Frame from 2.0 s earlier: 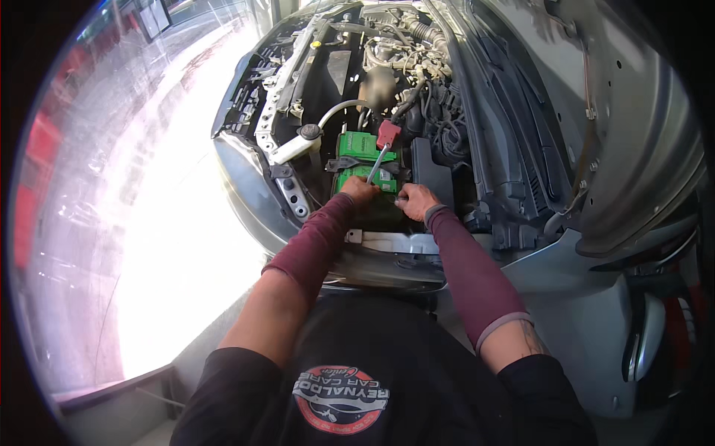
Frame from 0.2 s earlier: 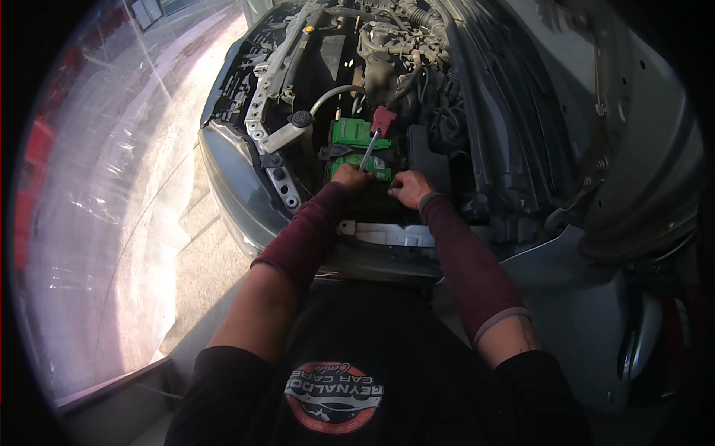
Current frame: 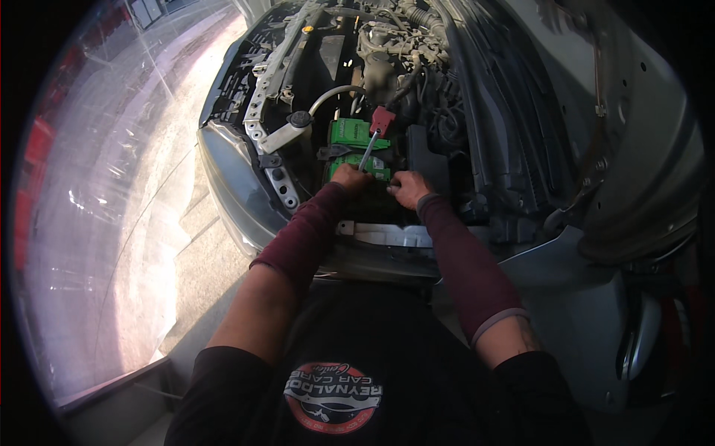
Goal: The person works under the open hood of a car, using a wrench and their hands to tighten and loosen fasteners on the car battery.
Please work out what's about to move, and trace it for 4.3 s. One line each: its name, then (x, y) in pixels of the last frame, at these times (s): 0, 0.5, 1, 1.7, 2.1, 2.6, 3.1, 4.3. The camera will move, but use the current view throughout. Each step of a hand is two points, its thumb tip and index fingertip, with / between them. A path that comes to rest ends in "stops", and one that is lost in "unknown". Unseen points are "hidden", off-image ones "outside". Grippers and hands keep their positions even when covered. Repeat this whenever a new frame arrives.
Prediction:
silver offset wrench: (366, 153) (368, 152) (368, 151) (362, 149) (351, 155) (343, 139) (340, 140) (352, 102)
battery cable with metal terminal clamp: (388, 188) (389, 189) (388, 191) (383, 173) (373, 170) hidden hidden (377, 161)
left hand: (372, 175)/(366, 179) (373, 175)/(365, 178) (373, 174)/(367, 178) (368, 174)/(360, 176) (356, 179)/(350, 175) (346, 172)/(347, 162) (344, 177)/(350, 163) (333, 108)/(340, 115)
right hand: (390, 189)/(396, 185) (390, 191)/(394, 186) (391, 191)/(395, 186) (391, 175)/(396, 173) (374, 182)/(381, 179) (377, 168)/(377, 166) stops

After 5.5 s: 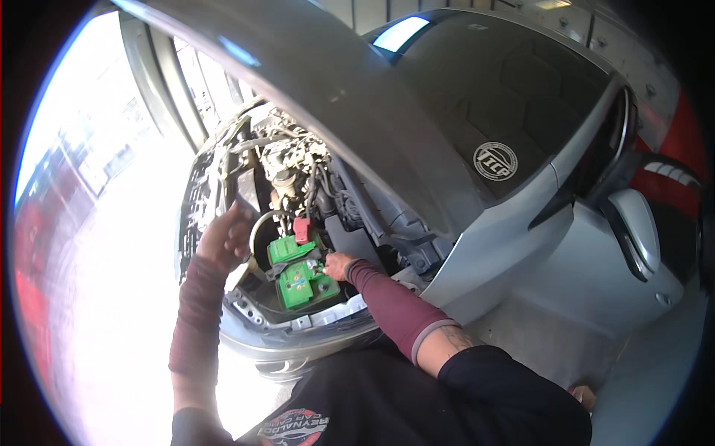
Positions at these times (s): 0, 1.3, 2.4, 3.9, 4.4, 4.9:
silver offset wrench: hidden (271, 249) (277, 275) stops
left hand: (241, 206)/(251, 218) (263, 257)/(266, 253) (284, 281)/(288, 278) stops

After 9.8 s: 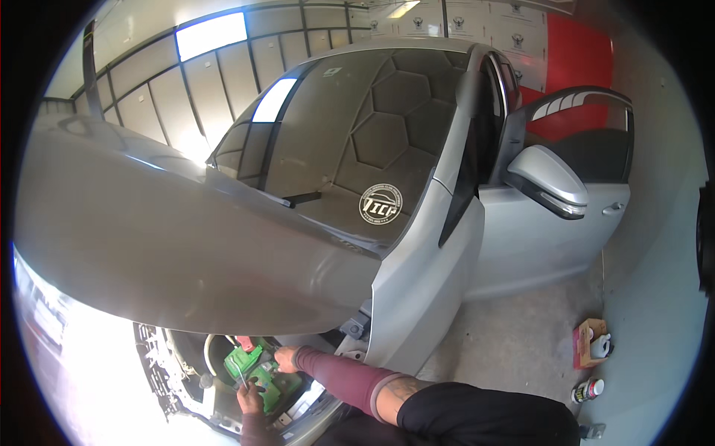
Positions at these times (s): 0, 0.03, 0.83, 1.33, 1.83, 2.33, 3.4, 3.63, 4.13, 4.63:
silver offset wrench: (242, 377) (242, 377) (247, 372) (249, 372) (250, 373) (245, 373) (260, 368) (273, 366) (285, 363) (280, 360)
battery cable with metal terminal clamp: (271, 366) (271, 366) (271, 366) (274, 367) (276, 369) (270, 367) (288, 373) (289, 376) hidden hidden
left hand: (249, 383)/(255, 380) (249, 383)/(255, 380) (258, 382)/(263, 381) (258, 383)/(264, 381) (259, 383)/(265, 382) (255, 383)/(261, 381) (269, 379)/(273, 379) (278, 380)/(279, 381) (286, 381)/(284, 380) (282, 377)/(277, 375)
right hand: (280, 370)/(283, 363) (280, 370)/(283, 363) (282, 372)/(284, 364) (283, 371)/(286, 366) (285, 371)/(288, 365) (280, 374)/(281, 364) (290, 370)/(289, 364) (293, 375)/(292, 368) (302, 369)/(300, 367) (282, 362)/(286, 358)

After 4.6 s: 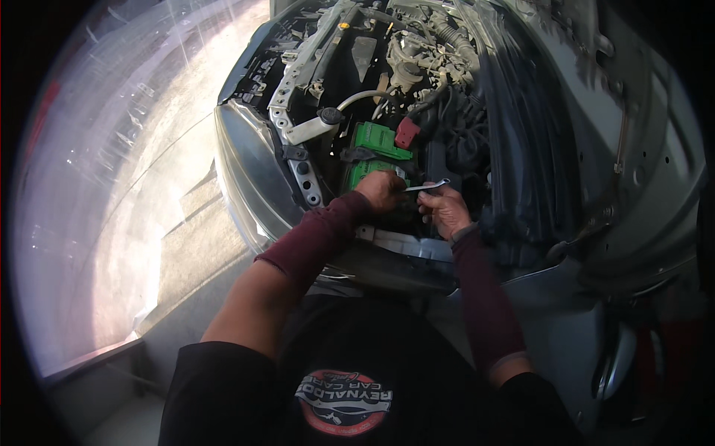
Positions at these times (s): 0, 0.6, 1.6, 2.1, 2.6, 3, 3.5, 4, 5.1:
silver offset wrench: (422, 187) (421, 211) (433, 202) (422, 198) (401, 208) (408, 215) hidden hidden hidden
left hand: (404, 199)/(399, 191) (389, 209)/(394, 195) stops
right hand: (424, 191)/(425, 191) (420, 214)/(413, 210) (442, 218)/(438, 214) (432, 219)/(425, 207) (414, 218)/(413, 217) (424, 222)/(423, 222) (395, 211)/(396, 212) (396, 207)/(397, 207) (408, 216)/(410, 217)

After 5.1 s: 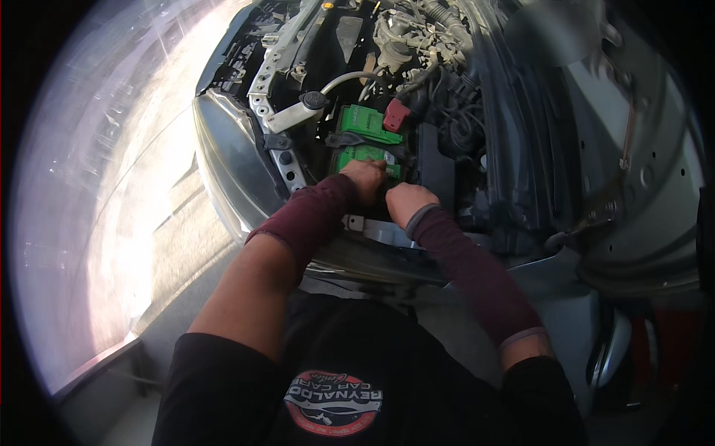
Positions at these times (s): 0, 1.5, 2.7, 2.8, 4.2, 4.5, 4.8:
silver offset wrench: hidden hidden (399, 201) (397, 203) (391, 199) (397, 201) (385, 197)

